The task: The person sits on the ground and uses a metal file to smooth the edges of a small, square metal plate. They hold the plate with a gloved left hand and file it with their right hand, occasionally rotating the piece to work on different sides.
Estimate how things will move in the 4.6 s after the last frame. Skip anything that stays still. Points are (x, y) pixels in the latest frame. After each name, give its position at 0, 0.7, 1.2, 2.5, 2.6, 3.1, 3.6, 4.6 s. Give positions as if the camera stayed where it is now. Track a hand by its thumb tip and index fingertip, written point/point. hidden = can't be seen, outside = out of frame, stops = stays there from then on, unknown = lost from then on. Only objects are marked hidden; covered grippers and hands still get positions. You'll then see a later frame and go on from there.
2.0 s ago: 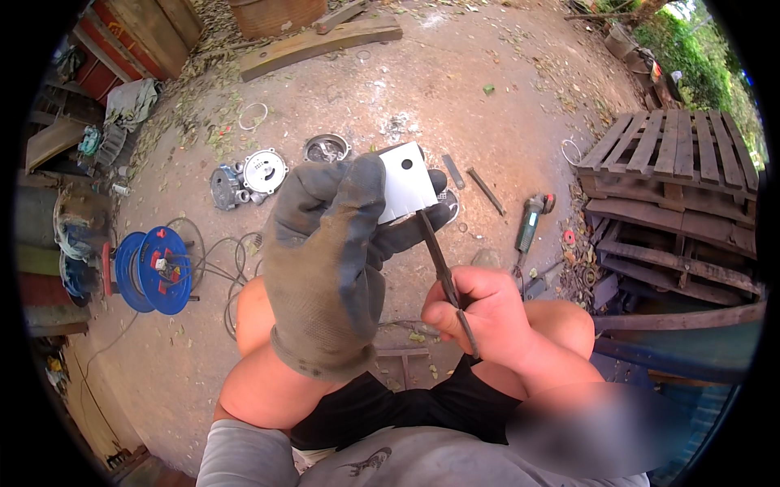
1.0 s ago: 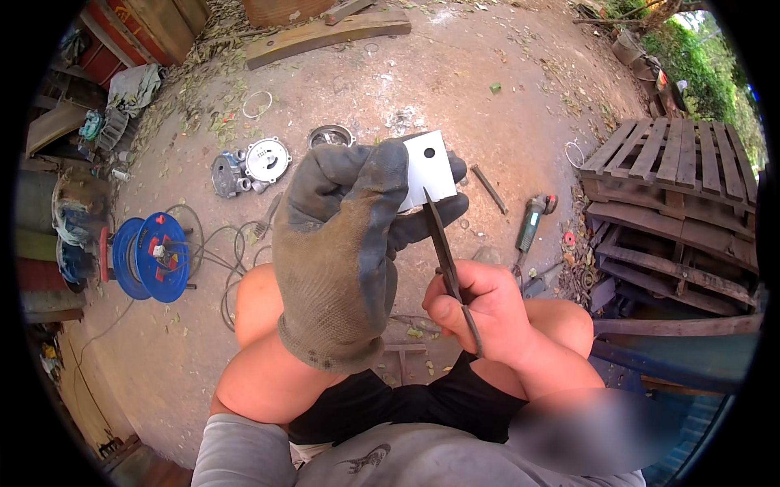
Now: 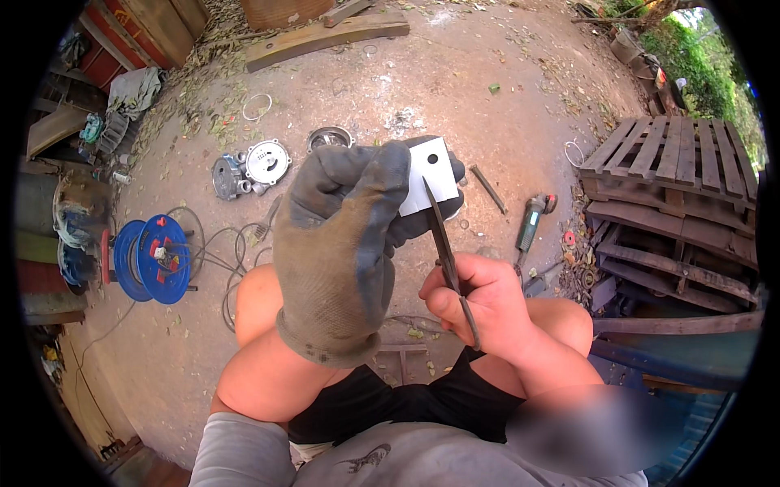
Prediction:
small square metal plate with holes: (430, 173) (407, 166) (415, 168) (422, 174) (421, 174) (407, 169) (404, 175) (411, 176)
dark metal scissors: (450, 268) (442, 278) (440, 275) (444, 272) (445, 271) stops
left hand: (375, 153)/(400, 156) (350, 148)/(383, 144) (364, 146)/(393, 139) (370, 144)/(396, 147) (370, 142)/(400, 146) (345, 140)/(384, 140) (337, 148)/(371, 145) (357, 155)/(376, 157)
right hand: (414, 300)/(430, 300) (411, 308)/(432, 313) (407, 305)/(425, 309) (409, 303)/(432, 308) (409, 303)/(434, 310) (408, 305)/(450, 303) (407, 310)/(455, 300) (412, 308)/(459, 294)

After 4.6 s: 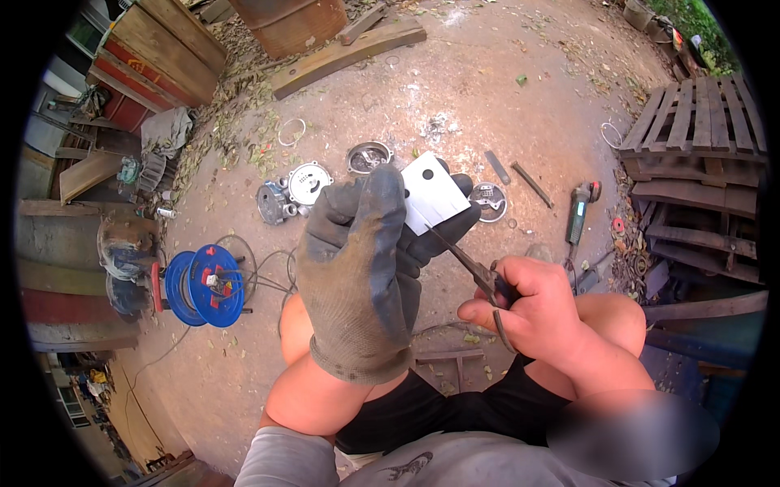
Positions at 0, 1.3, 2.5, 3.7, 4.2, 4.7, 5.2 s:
left hand: (374, 179)/(396, 177) (386, 190)/(395, 195) (355, 182)/(389, 169) (368, 178)/(399, 180) (367, 171)/(402, 171) (365, 172)/(400, 175) (368, 181)/(400, 181)
right hand: (454, 318)/(502, 300) (453, 324)/(501, 301) (468, 319)/(499, 320) (464, 315)/(483, 321) (464, 315)/(487, 324) (462, 318)/(485, 325) (460, 319)/(479, 322)

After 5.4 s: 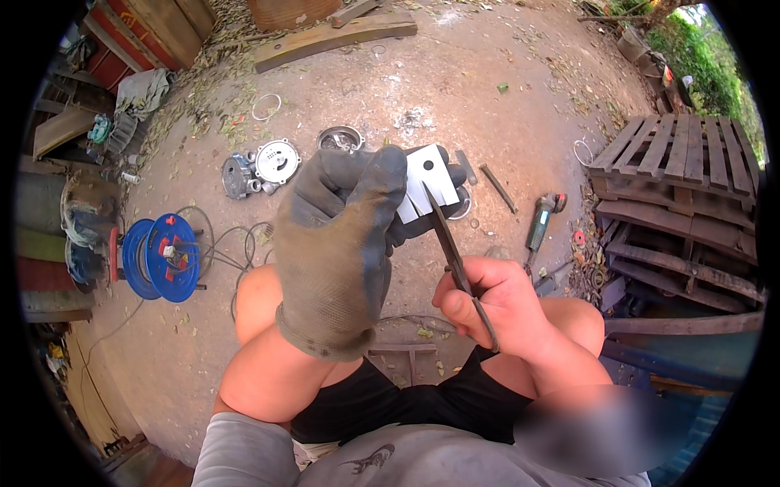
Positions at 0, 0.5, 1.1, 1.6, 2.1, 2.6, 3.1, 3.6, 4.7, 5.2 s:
small square metal plate with holes: (428, 180) (426, 182) (404, 175) (404, 173) (403, 173) (403, 175) (412, 183) (411, 183) (429, 197) (459, 234)
dark metal scissors: (458, 268) (460, 268) (461, 270) (460, 269) (460, 268) (460, 270) (460, 269) (460, 267) (538, 226) (494, 229)
left hand: (370, 153)/(394, 162) (373, 153)/(396, 164) (357, 142)/(379, 153) (356, 147)/(385, 153) (355, 146)/(385, 153) (350, 152)/(379, 156) (357, 158)/(381, 168) (359, 159)/(382, 164) (397, 170)/(407, 175) (453, 206)/(442, 212)
right hand: (431, 302)/(447, 310) (433, 302)/(450, 312) (439, 300)/(455, 314) (436, 299)/(454, 313) (435, 300)/(452, 312) (436, 304)/(454, 313) (435, 300)/(450, 311) (436, 300)/(451, 312) (462, 273)/(488, 267) (473, 261)/(485, 241)

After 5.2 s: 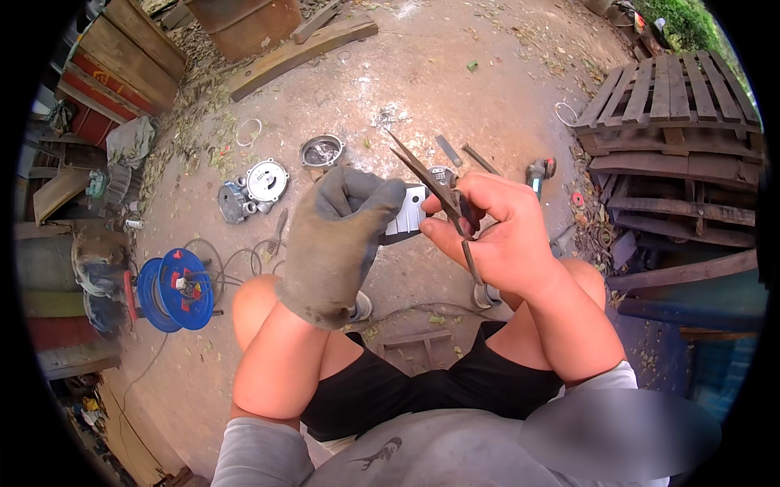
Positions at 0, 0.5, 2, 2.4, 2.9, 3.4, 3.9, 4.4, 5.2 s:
small square metal plate with holes: (408, 209) (420, 233) (426, 186) (436, 202) (438, 199) (428, 203) (442, 206) (442, 221) (426, 169)
dark metal scissors: (445, 198) (434, 210) (506, 175) (455, 198) (470, 184) (454, 192) (532, 134) (483, 167) (420, 184)
left hand: (393, 184)/(388, 193) (415, 208)/(409, 207) (437, 208)/(423, 179) (410, 195)/(431, 191) (422, 200)/(430, 199) (438, 217)/(429, 209) (446, 230)/(440, 221) (430, 207)/(440, 205) (414, 188)/(431, 184)
right hand: (430, 233)/(438, 212) (438, 228)/(463, 216) (457, 199)/(472, 195) (441, 223)/(457, 191) (454, 204)/(470, 193) (457, 210)/(468, 201) (485, 153)/(503, 156) (453, 208)/(459, 203) (438, 207)/(450, 202)

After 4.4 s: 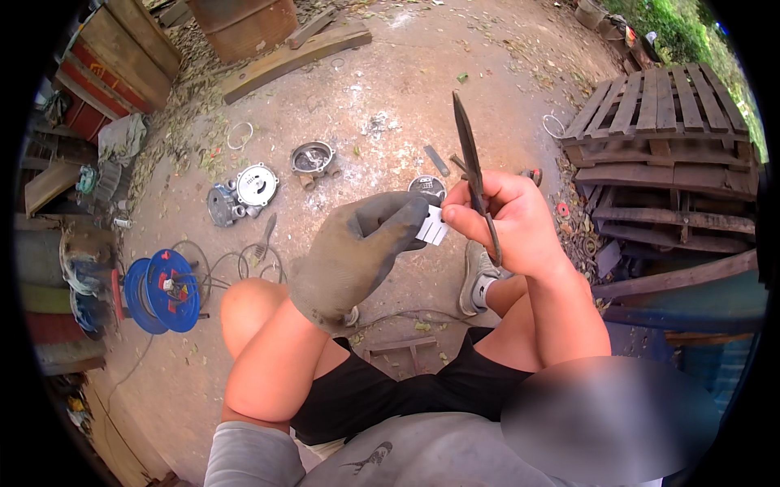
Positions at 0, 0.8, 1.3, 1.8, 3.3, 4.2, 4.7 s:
small square metal plate with holes: (433, 225) (418, 176) (415, 172) (414, 188) (409, 207) (410, 218) (397, 206)
dark metal scissors: (473, 174) (411, 190) (412, 190) (424, 182) (431, 201) (483, 183) (463, 195)
left hand: (422, 211)/(430, 210) (406, 193)/(422, 190) (401, 197)/(407, 182) (405, 205)/(407, 184) (401, 215)/(394, 183) (425, 233)/(419, 226) (390, 204)/(392, 199)
right hand: (443, 212)/(449, 208) (429, 212)/(440, 208) (422, 209)/(443, 212) (419, 216)/(443, 214) (417, 224)/(437, 235) (440, 219)/(441, 213) (431, 224)/(449, 230)

